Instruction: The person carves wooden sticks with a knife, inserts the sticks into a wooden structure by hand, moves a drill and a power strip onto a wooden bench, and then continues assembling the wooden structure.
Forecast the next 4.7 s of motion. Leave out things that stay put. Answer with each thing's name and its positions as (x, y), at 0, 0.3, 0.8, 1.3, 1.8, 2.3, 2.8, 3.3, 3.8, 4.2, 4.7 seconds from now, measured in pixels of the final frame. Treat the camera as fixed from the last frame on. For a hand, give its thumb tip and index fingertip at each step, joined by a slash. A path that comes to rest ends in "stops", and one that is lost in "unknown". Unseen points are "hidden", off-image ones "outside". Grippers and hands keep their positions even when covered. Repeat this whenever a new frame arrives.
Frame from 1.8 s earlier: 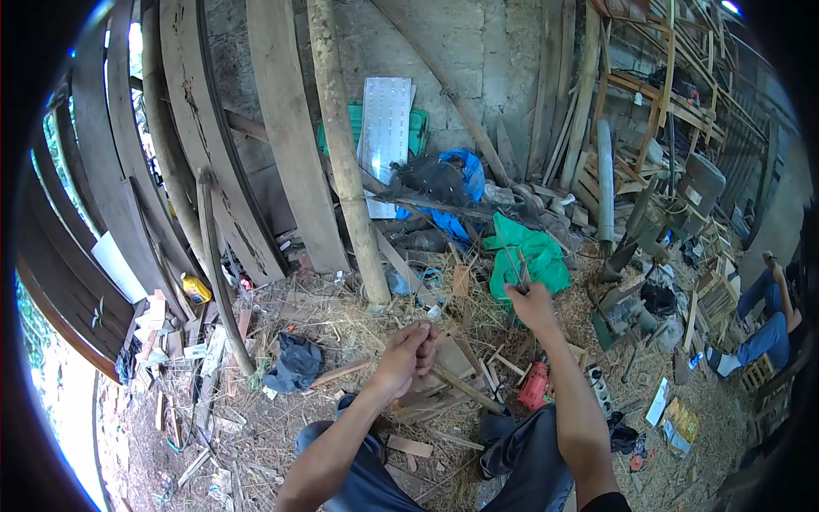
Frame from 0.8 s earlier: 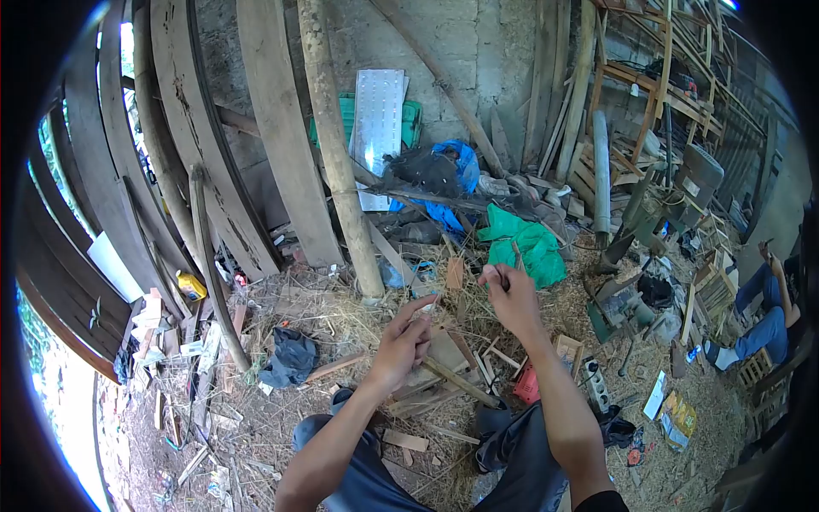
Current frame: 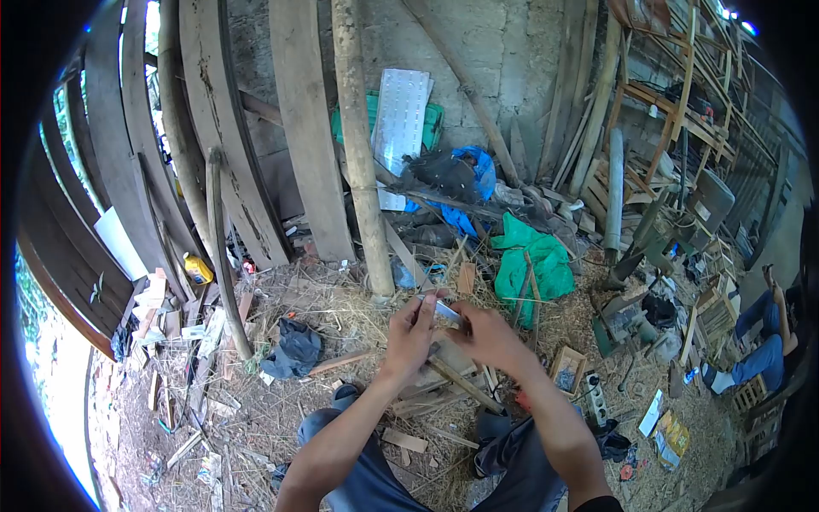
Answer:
steel knife with dark handle: (456, 317) (464, 296) (459, 313) (469, 305) (466, 312) (492, 285) (489, 274) (500, 287) (519, 264) (462, 312) (504, 273)
thin wooden stick: (442, 284) (437, 265) (476, 281) (469, 280) (472, 285) (473, 286) (444, 286) (443, 292) (474, 264) (482, 258) (477, 279)
left hand: (433, 299)/(441, 293) (419, 299)/(433, 284) (453, 322)/(460, 303) (456, 315)/(461, 295) (456, 319)/(463, 313) (457, 317)/(466, 304) (444, 304)/(449, 298) (406, 278)/(412, 278) (456, 320)/(460, 316) (459, 318)/(464, 316) (455, 324)/(461, 319)
right hand: (455, 326)/(462, 317) (463, 313)/(475, 314) (478, 314)/(481, 310) (481, 312)/(485, 310) (483, 312)/(486, 309) (506, 292)/(511, 291) (466, 303)/(470, 300) (486, 310)/(488, 307) (526, 275)/(524, 267) (474, 316)/(477, 312) (511, 289)/(517, 290)

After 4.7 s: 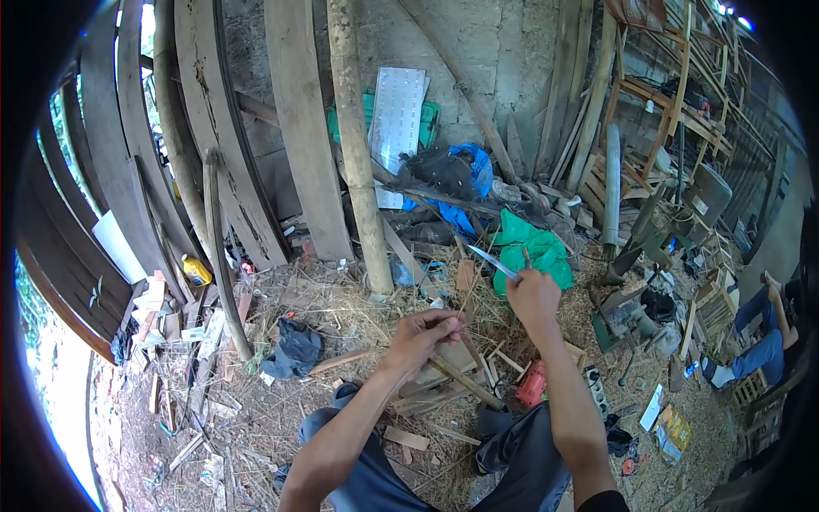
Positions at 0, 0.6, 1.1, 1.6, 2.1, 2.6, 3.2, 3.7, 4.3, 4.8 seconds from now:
steel knife with dark handle: (503, 269) (470, 298) (489, 272) (510, 260) (513, 245) (452, 304) (519, 281) (484, 291) (464, 303) (482, 292)
thin wooden stick: (476, 275) (471, 270) (423, 268) (446, 285) (476, 281) (473, 287) (468, 289) (467, 300) (454, 312) (457, 298)
left hand: (455, 320)/(461, 315) (454, 310)/(462, 307) (449, 301)/(454, 301) (400, 274)/(406, 276) (451, 315)/(455, 317) (447, 312)/(452, 312) (439, 312)/(447, 315) (444, 315)/(451, 320) (445, 314)/(446, 314) (438, 308)/(439, 308)
right hand: (511, 284)/(516, 285) (488, 297)/(492, 299) (471, 295)/(473, 298) (487, 293)/(485, 296) (510, 264)/(503, 269) (461, 308)/(449, 298) (516, 273)/(508, 275) (483, 289)/(477, 295) (465, 303)/(459, 303) (481, 288)/(475, 287)

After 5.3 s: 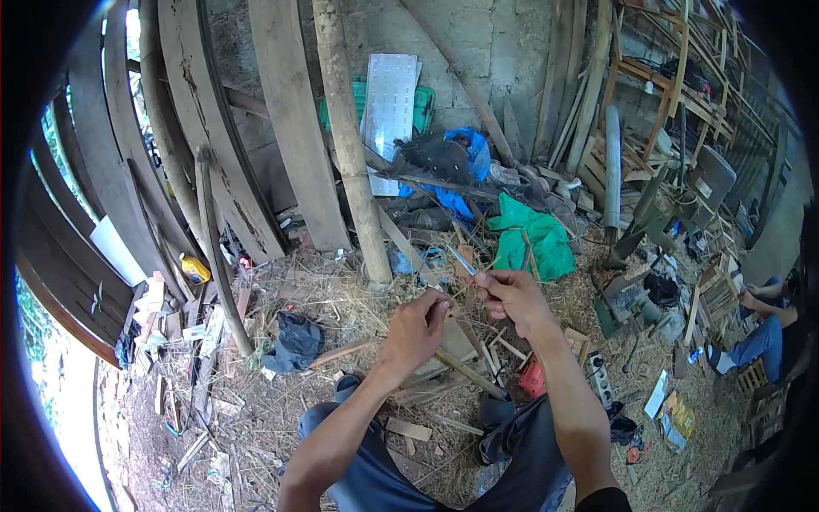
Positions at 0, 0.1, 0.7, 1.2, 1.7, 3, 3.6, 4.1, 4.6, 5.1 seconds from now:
steel knife with dark handle: (484, 282) (513, 271) (492, 281) (562, 256) (490, 284) (490, 300) (484, 298) (544, 277) (498, 294) (497, 292)
thin wooden stick: (465, 288) (462, 294) (471, 290) (448, 297) (456, 287) (458, 294) (458, 298) (453, 309) (466, 290) (459, 290)
left hand: (444, 303)/(446, 301) (433, 305)/(434, 304) (446, 304)/(446, 300) (423, 307)/(423, 306) (432, 299)/(432, 295) (438, 305)/(439, 305) (438, 305)/(440, 308) (430, 312)/(428, 313) (446, 305)/(443, 303) (433, 302)/(430, 301)
right hand: (481, 275)/(476, 283) (505, 266)/(498, 273) (484, 273)/(480, 282) (552, 238)/(544, 243) (475, 276)/(462, 275) (474, 279)/(468, 278) (470, 283)/(462, 279) (537, 248)/(531, 247) (483, 272)/(478, 279) (485, 270)/(474, 265)

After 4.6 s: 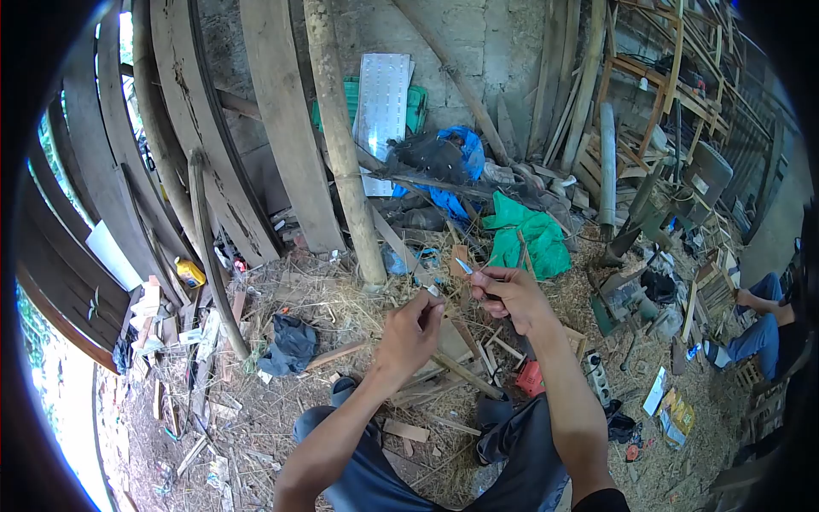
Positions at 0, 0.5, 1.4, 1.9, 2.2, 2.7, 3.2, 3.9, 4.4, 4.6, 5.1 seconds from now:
steel knife with dark handle: (491, 296) (490, 294) (543, 281) (509, 289) (537, 281) (495, 294) (486, 295) (552, 270) (493, 293) (505, 288) (474, 299)
thin wooden stick: (458, 292) (452, 292) (446, 292) (466, 294) (444, 298) (461, 292) (453, 291) (442, 307) (457, 297) (459, 292) (448, 298)
left hand: (438, 308)/(435, 306) (425, 304)/(422, 304) (418, 304)/(418, 306) (439, 316)/(438, 318) (417, 307)/(417, 309) (439, 310)/(437, 310) (430, 309)/(433, 312) (418, 314)/(416, 315) (433, 310)/(437, 315) (436, 315)/(440, 323) (431, 307)/(436, 313)
right hand: (476, 273)/(471, 280) (477, 271)/(466, 267) (535, 249)/(527, 247) (489, 268)/(481, 276) (527, 248)/(519, 247) (479, 274)/(472, 280) (470, 275)/(460, 267) (539, 241)/(530, 242) (476, 273)/(468, 276) (493, 262)/(484, 268) (460, 280)/(449, 281)

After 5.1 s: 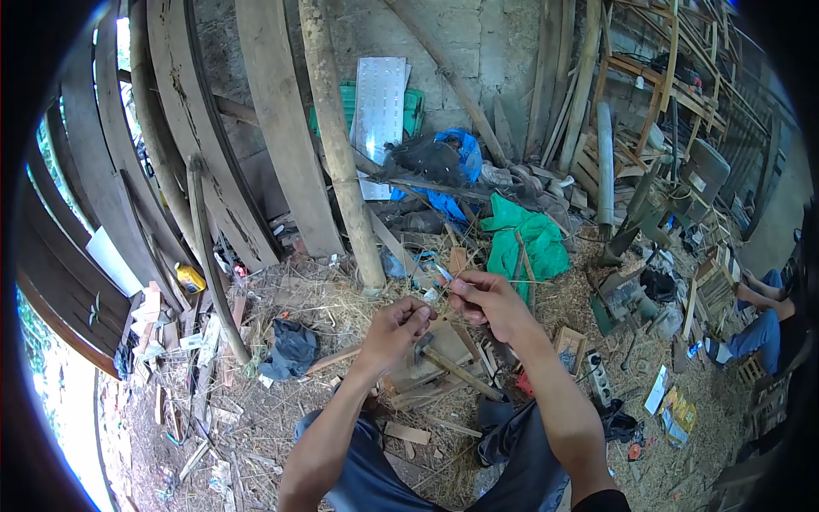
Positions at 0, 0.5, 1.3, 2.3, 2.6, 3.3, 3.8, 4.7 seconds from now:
steel knife with dark handle: (471, 301) (504, 292) (524, 278) (497, 290) (558, 275) (503, 285) (474, 294) (523, 278)
left hand: (428, 310)/(433, 316) (416, 314)/(422, 320) (422, 323)/(426, 329) (435, 319)/(431, 321) (414, 317)/(411, 318) (432, 317)/(428, 316) (421, 312)/(418, 313) (413, 314)/(414, 316)
right hand: (456, 283)/(446, 284) (496, 266)/(484, 265) (513, 249)/(506, 253) (480, 266)/(473, 276) (544, 252)/(538, 250) (484, 264)/(477, 272) (461, 273)/(451, 279) (506, 250)/(503, 259)

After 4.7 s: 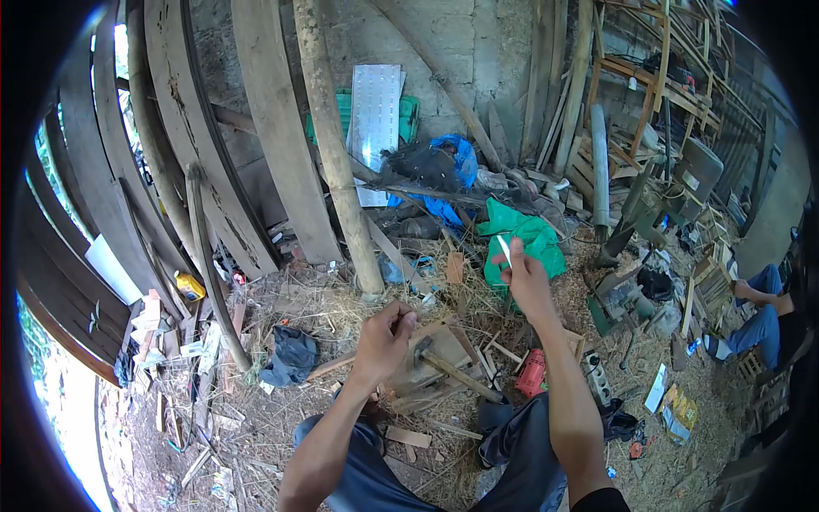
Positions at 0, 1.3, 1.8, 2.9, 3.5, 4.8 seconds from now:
steel knife with dark handle: (518, 280) (452, 305) (452, 312) (451, 313) (501, 279) (499, 291)
left hand: (411, 317)/(413, 319) (421, 319)/(426, 324) (423, 314)/(432, 328) (425, 316)/(432, 328) (419, 324)/(421, 324) (409, 314)/(418, 324)
right hand: (501, 254)/(498, 262) (440, 296)/(439, 302) (439, 302)/(438, 305) (437, 305)/(432, 312) (488, 260)/(481, 264) (485, 275)/(476, 277)

